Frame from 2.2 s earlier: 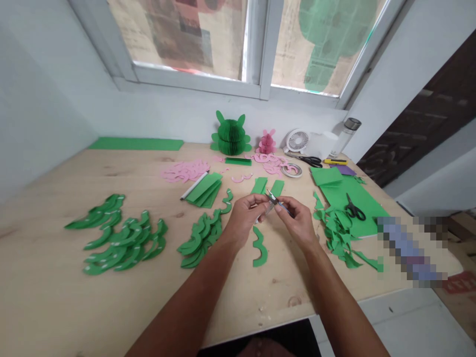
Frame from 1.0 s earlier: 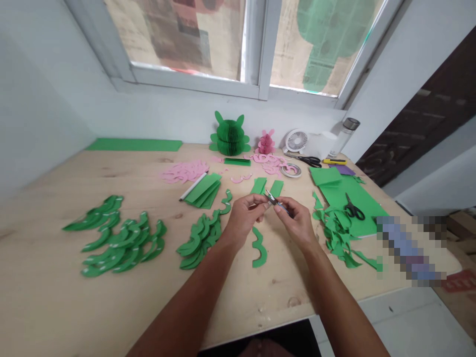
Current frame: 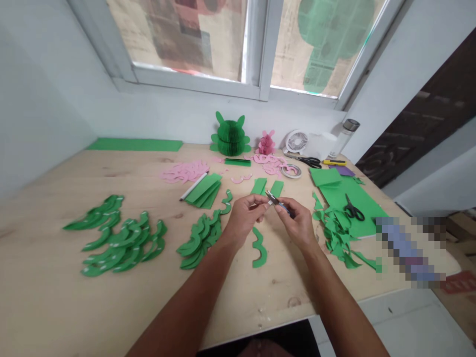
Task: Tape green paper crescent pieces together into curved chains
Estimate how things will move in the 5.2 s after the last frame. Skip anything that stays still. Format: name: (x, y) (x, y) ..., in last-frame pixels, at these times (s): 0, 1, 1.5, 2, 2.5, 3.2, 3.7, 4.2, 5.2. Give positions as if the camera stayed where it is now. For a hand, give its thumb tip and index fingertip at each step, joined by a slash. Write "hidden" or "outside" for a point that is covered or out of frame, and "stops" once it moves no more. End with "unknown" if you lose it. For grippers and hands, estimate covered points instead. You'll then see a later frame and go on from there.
blue-handled craft cutter: (280, 204) (278, 204) (278, 204) (278, 205) (278, 205) (285, 202) (299, 203) (305, 201) (276, 207)
thin roll of white tape: (263, 210) (257, 208) (258, 208) (257, 208) (258, 208) (259, 206) (273, 204) (279, 205) (288, 207)
small piece of white tape: hidden hidden hidden hidden hidden (274, 190) (289, 188) (299, 186) (265, 196)
left hand: (273, 205)/(270, 205) (264, 200)/(263, 198) (265, 201)/(263, 199) (265, 201)/(263, 199) (265, 201)/(263, 199) (266, 201)/(264, 200) (286, 207)/(284, 206) (306, 209)/(301, 215) (260, 197)/(260, 197)
right hand: (277, 208)/(274, 204) (275, 210)/(271, 205) (275, 210)/(272, 206) (276, 209)/(272, 206) (276, 209)/(272, 205) (281, 206)/(279, 201) (292, 203)/(294, 192) (300, 202)/(304, 189) (275, 212)/(277, 200)

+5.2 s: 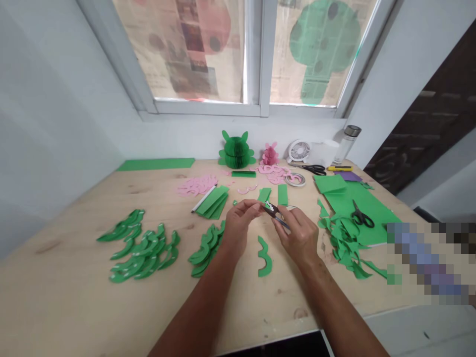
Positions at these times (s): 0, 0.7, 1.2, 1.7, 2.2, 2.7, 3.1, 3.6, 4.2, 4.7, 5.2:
blue-handled craft cutter: (277, 215) (271, 219) (271, 220) (279, 217) (287, 218) (292, 225) (292, 224) hidden hidden hidden hidden
small piece of white tape: (266, 205) (261, 208) (260, 208) (256, 206) (256, 207) (260, 211) (263, 213) (270, 217) (276, 220) stops
left hand: (260, 206)/(261, 206) (260, 209)/(260, 210) (259, 210)/(258, 211) (256, 208)/(255, 209) (256, 208)/(256, 210) (260, 211)/(259, 213) (263, 212)/(262, 215) (271, 217)/(269, 216) (277, 221)/(276, 221) (279, 224)/(277, 223) (280, 226)/(279, 225)
right hand: (276, 220)/(278, 208) (272, 222)/(272, 211) (270, 224)/(271, 212) (276, 220)/(278, 210) (286, 222)/(286, 214) (292, 228)/(295, 222) (290, 223)/(289, 218) (275, 220)/(271, 221) (278, 221)/(275, 224) (278, 223)/(278, 227) (278, 225)/(279, 229)

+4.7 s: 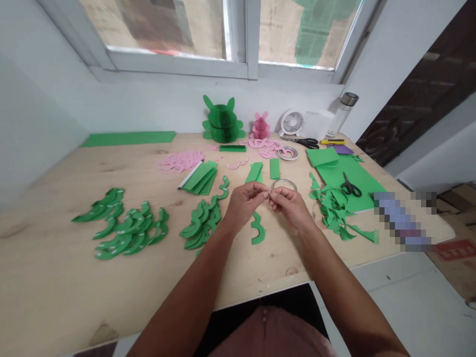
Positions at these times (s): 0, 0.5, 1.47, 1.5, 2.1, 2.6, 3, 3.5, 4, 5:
left hand: (271, 195)/(269, 194) (272, 197)/(271, 196) (270, 198)/(273, 197) (270, 199)/(273, 197) (269, 199)/(270, 198) (269, 195)/(266, 195) (270, 197)/(267, 197) (265, 195)/(266, 189) (262, 215)/(257, 203) (248, 219)/(256, 207)

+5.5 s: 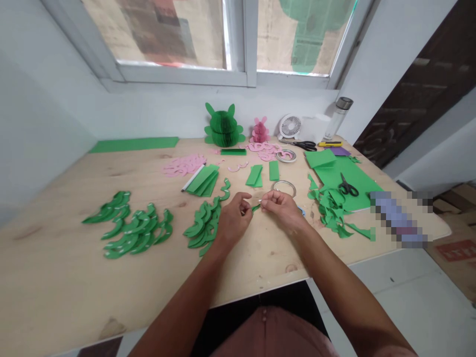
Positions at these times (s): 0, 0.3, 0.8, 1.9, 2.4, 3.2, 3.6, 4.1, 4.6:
left hand: (248, 211)/(251, 199) (253, 213)/(255, 199) (255, 214)/(252, 190) (257, 208)/(252, 199) (260, 208)/(256, 204) (259, 207)/(255, 207) stops

